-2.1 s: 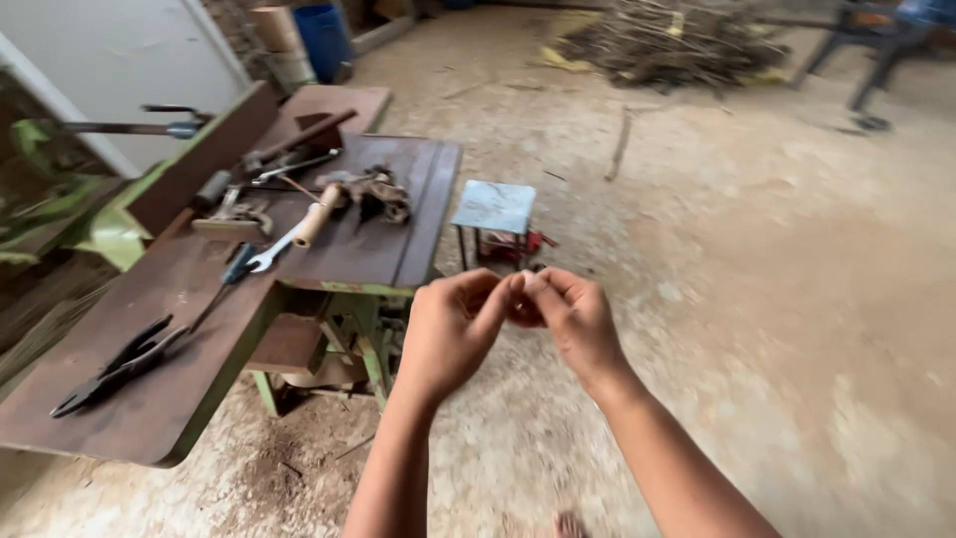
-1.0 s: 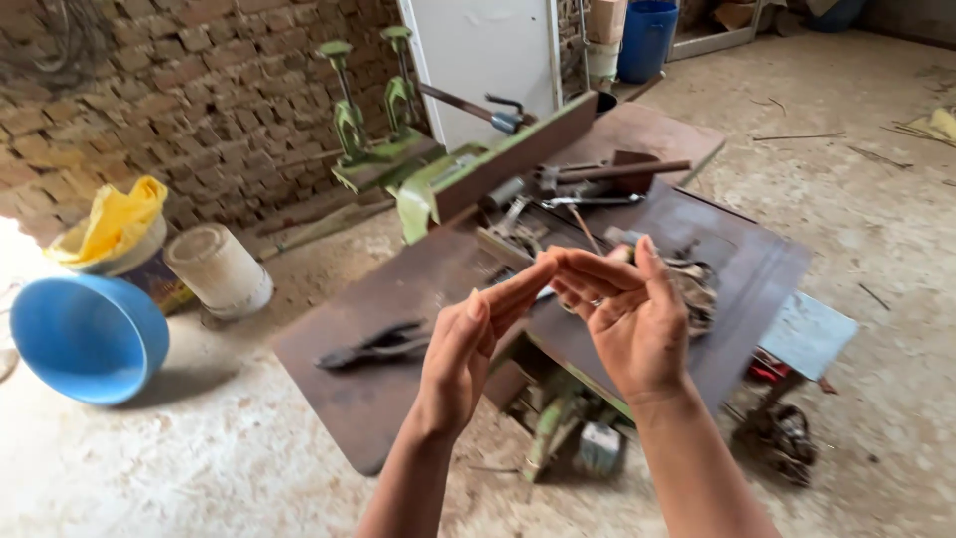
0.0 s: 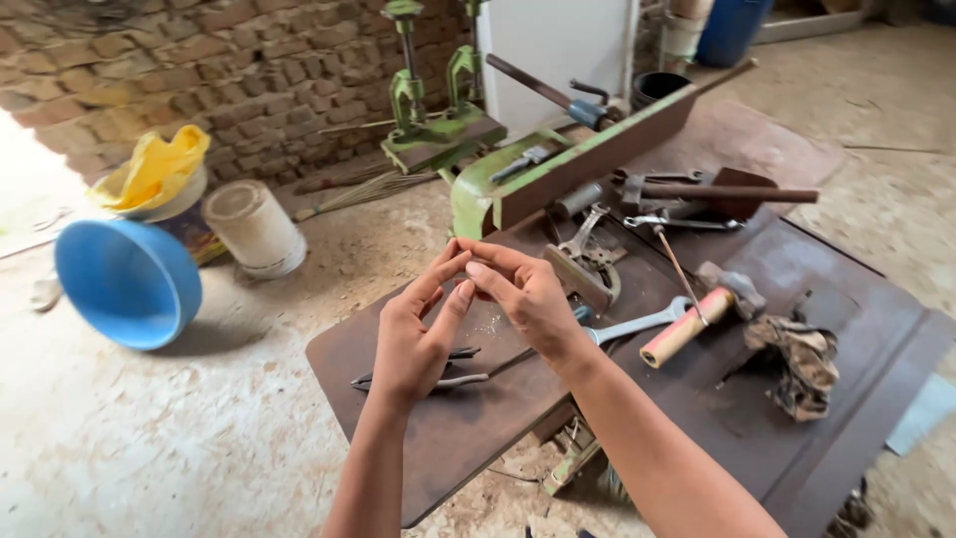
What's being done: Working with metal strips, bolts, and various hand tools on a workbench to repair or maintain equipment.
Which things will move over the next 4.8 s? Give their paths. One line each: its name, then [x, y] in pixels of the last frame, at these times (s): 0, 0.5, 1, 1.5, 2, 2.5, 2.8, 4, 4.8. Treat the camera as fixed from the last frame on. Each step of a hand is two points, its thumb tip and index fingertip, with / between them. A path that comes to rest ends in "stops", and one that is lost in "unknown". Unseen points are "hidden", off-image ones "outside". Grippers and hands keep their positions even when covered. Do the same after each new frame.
bunch of long rusty nails: hidden hidden hidden hidden hidden hidden hidden [494, 183] [543, 126]
left hand: [466, 289]/[465, 251] [539, 234]/[542, 213] [546, 214]/[546, 200] [423, 195]/[427, 190] [501, 164]/[506, 158] [510, 159]/[512, 154] [493, 171]/[492, 166] [500, 184]/[489, 187] [529, 138]/[531, 131]
right hand: [476, 267]/[461, 241] [556, 224]/[533, 208] [562, 208]/[549, 205] [440, 207]/[434, 207] [515, 169]/[514, 169] [513, 162]/[517, 161] [494, 176]/[497, 169] [494, 198]/[509, 190] [544, 122]/[536, 129]

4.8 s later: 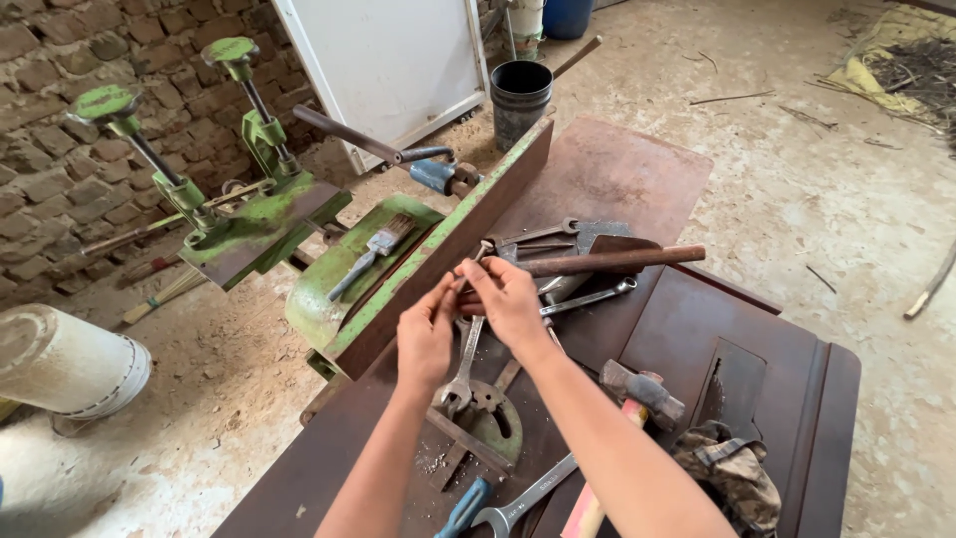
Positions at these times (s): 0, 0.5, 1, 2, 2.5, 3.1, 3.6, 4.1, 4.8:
bunch of long rusty nails: [471, 269] [463, 299] [433, 331] [445, 346] [441, 345] [453, 350] stops
hammer with long brown handle: [595, 262] [595, 262] [595, 262] [595, 262] [595, 262] [595, 268] [610, 314] [605, 368] [604, 336]
left hand: [453, 293]/[452, 275] [459, 320]/[451, 312] [431, 314]/[450, 302] [426, 330]/[466, 333] [445, 336]/[461, 343] [445, 335]/[459, 345] [444, 331]/[457, 341] [452, 321]/[460, 338] [458, 326]/[467, 332]
right hand: [471, 265]/[460, 273] [460, 292]/[467, 277] [487, 299]/[487, 293] [471, 330]/[463, 318] [471, 343]/[466, 329] [508, 316]/[515, 263] [482, 326]/[504, 265] [495, 317]/[511, 285] [492, 297]/[496, 280]

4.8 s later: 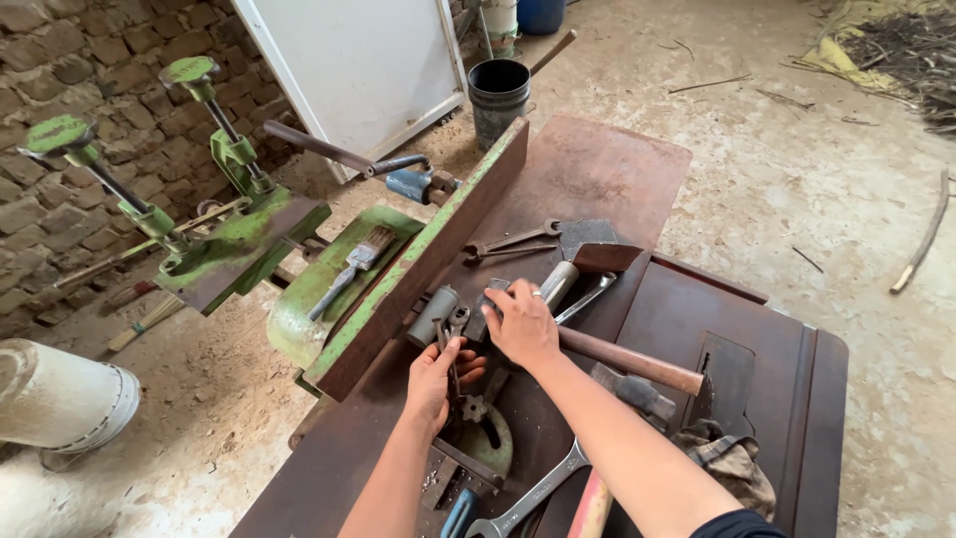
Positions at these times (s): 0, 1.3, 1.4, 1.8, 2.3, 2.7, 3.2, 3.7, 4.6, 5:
bunch of long rusty nails: [447, 356] [451, 302] [448, 300] [448, 295] [449, 285] [443, 286] [449, 306] [428, 298] [434, 273] [404, 273]
hammer with long brown handle: [590, 347] [572, 285] stops
left hand: [453, 339]/[463, 344] [459, 297]/[457, 283] [456, 296]/[455, 281] [458, 297]/[458, 286] [457, 295]/[459, 286] [449, 295]/[454, 289] [454, 299]/[455, 293] [429, 281]/[422, 267] [453, 271]/[458, 257] [420, 266]/[427, 261]
right hand: [484, 309]/[488, 291] [498, 282]/[487, 257] [502, 281]/[488, 263] [489, 274]/[492, 277] [468, 271]/[467, 259] [453, 290]/[465, 284] [464, 311]/[457, 292] [460, 292]/[442, 297] [520, 251]/[450, 265] [451, 289]/[438, 287]

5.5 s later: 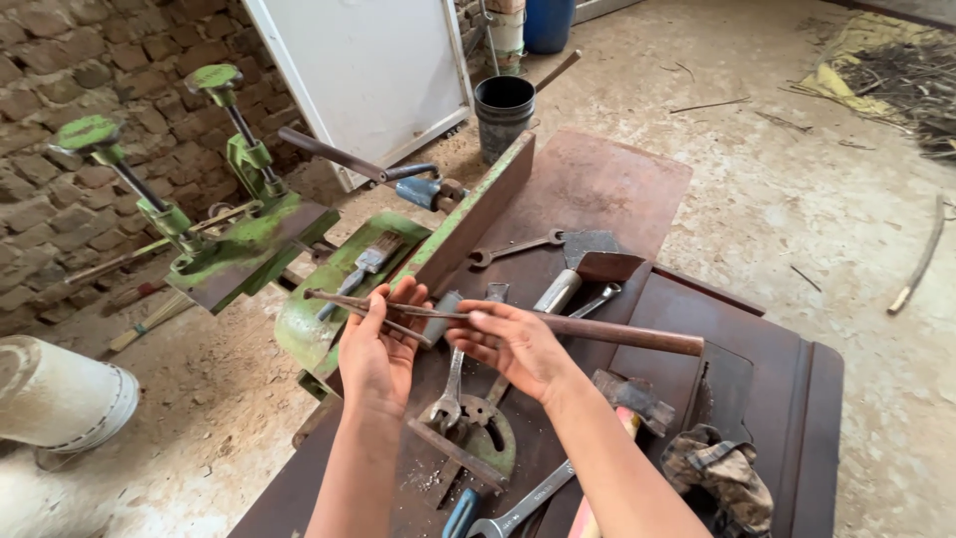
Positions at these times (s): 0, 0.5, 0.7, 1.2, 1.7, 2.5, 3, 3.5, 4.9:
bunch of long rusty nails: [381, 311] [454, 320] [430, 304] [428, 308] [476, 274] [472, 300] [436, 304] [459, 276] [416, 277]
left hand: [373, 297]/[384, 289] [458, 322]/[474, 318] [439, 321]/[447, 318] [431, 311]/[447, 320] [491, 281]/[497, 278] [483, 305]/[492, 309] [445, 312]/[461, 327] [421, 284]/[438, 278] [418, 273]/[437, 266]
right hand: [477, 314]/[461, 308] [467, 303]/[483, 271] [455, 307]/[462, 281] [454, 295]/[432, 315] [506, 280]/[497, 272] [504, 324]/[490, 303] [460, 291]/[433, 308] [458, 257]/[441, 282] [426, 274]/[425, 249]

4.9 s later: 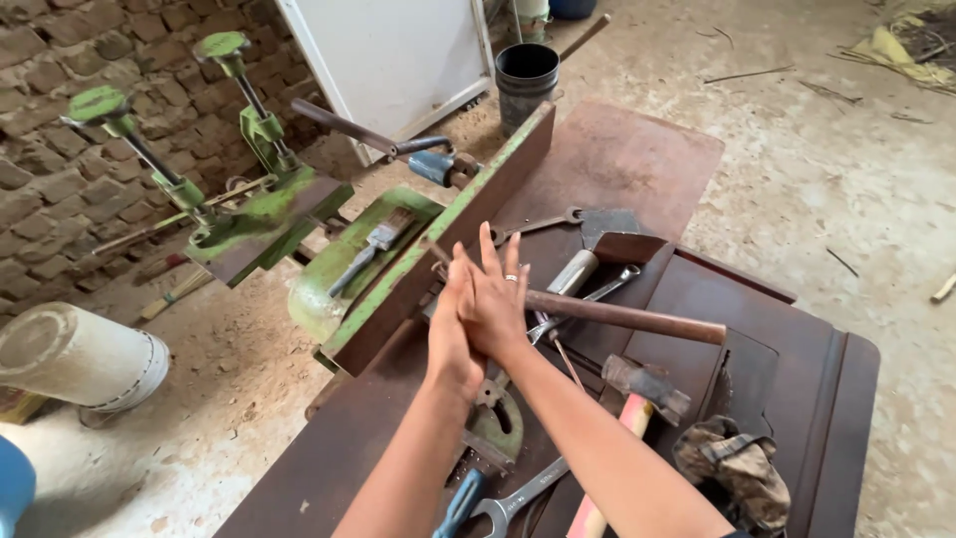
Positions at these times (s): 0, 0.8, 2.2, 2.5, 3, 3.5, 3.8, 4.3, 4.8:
bunch of long rusty nails: [447, 273] [421, 282] [622, 439] [591, 442] [584, 433] [583, 427] [590, 435] [597, 415] [615, 403]
small sledgehammer with red and yellow handle: [626, 439] [626, 439] [626, 439] [814, 473] [852, 466] stops
left hand: [449, 272]/[468, 262] [437, 271]/[438, 263] [633, 461]/[634, 464] [607, 454]/[617, 456] [601, 440]/[611, 438] [597, 431]/[609, 429] [608, 437]/[616, 434] [612, 416]/[620, 412] [618, 380]/[628, 371]
right hand: [457, 271]/[456, 243] [492, 238]/[429, 266] [635, 473]/[653, 442] [647, 478]/[680, 423] [647, 464]/[663, 458] [646, 462]/[662, 455] [660, 452]/[674, 445] [667, 435]/[683, 421] [654, 426]/[652, 410]

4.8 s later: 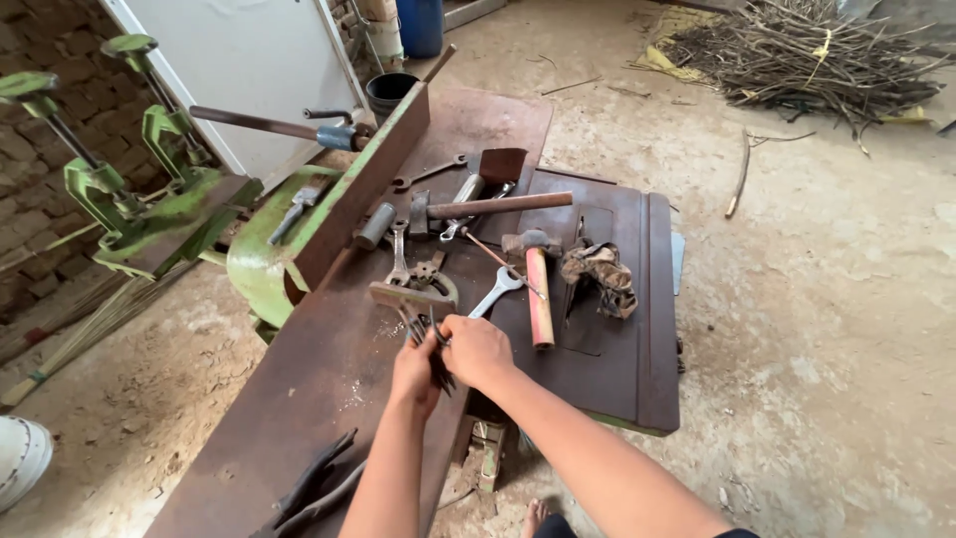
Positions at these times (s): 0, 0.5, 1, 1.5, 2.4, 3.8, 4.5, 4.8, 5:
bunch of long rusty nails: [426, 344] [375, 317] [232, 302] outside outside hidden hidden hidden hidden
left hand: [430, 330]/[438, 322] [372, 304]/[384, 295] [238, 295]/[248, 290] [25, 388]/[37, 376] outside unknown
right hand: [447, 345]/[445, 335] [397, 311]/[395, 300] [296, 238]/[246, 288] outside outside unknown

